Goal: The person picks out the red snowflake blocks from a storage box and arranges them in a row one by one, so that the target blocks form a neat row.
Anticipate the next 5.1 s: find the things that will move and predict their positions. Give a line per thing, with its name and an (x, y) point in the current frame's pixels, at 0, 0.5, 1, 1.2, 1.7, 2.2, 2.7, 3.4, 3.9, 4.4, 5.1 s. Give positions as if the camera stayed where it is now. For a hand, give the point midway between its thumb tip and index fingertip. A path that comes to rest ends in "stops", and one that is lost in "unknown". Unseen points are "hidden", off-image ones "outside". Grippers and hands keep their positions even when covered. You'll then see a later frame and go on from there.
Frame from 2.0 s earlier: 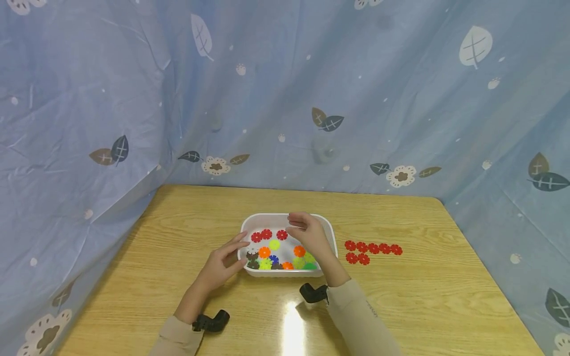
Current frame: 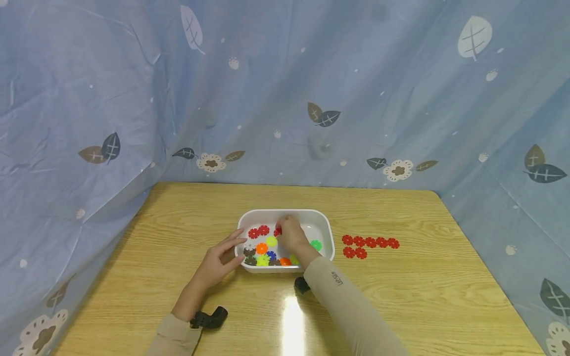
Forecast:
red snowflake block: (278, 232) (281, 231) (280, 226) (278, 224) (285, 223) (303, 223) (336, 230) (370, 244) (374, 248) (374, 251) (373, 253)
right hand: (277, 235) (279, 234) (277, 226) (277, 223) (285, 222) (305, 224) (339, 227) (374, 242) (381, 247) stops

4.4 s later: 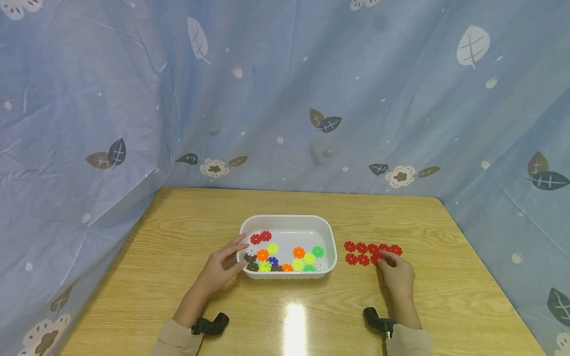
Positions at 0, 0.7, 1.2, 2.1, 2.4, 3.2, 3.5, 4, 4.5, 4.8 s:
right hand: (383, 257) (385, 256) (380, 248) (319, 234) (294, 234) (263, 224) (265, 227) (266, 233) (264, 235) (265, 238)

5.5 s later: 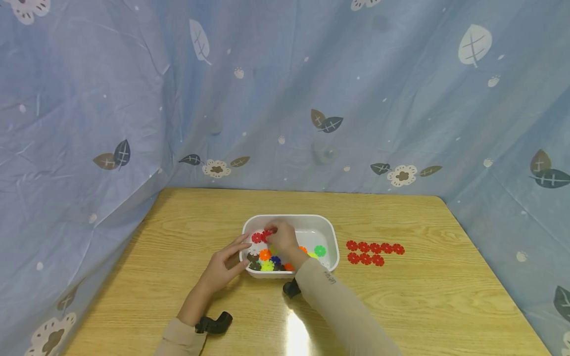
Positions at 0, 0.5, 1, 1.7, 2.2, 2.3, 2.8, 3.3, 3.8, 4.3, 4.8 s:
red snowflake block: (267, 235) (272, 229) (295, 222) (338, 230) (379, 242) (385, 245) (390, 256) stops
right hand: (266, 236) (274, 227) (298, 220) (344, 228) (383, 239) (388, 242) (397, 256) (398, 258) (390, 242) (331, 232) (284, 232)

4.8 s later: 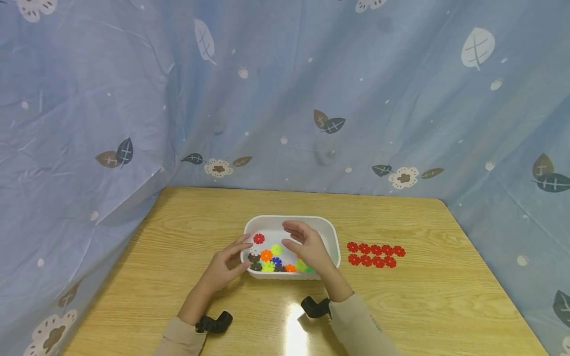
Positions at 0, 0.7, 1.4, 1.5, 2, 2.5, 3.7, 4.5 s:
red snowflake block: (259, 238) (259, 238) (259, 238) (259, 238) (258, 239) (258, 240) (262, 233) (312, 228)
right hand: (285, 232) (257, 230) (258, 235) (259, 236) (257, 241) (256, 243) (262, 232) (316, 227)

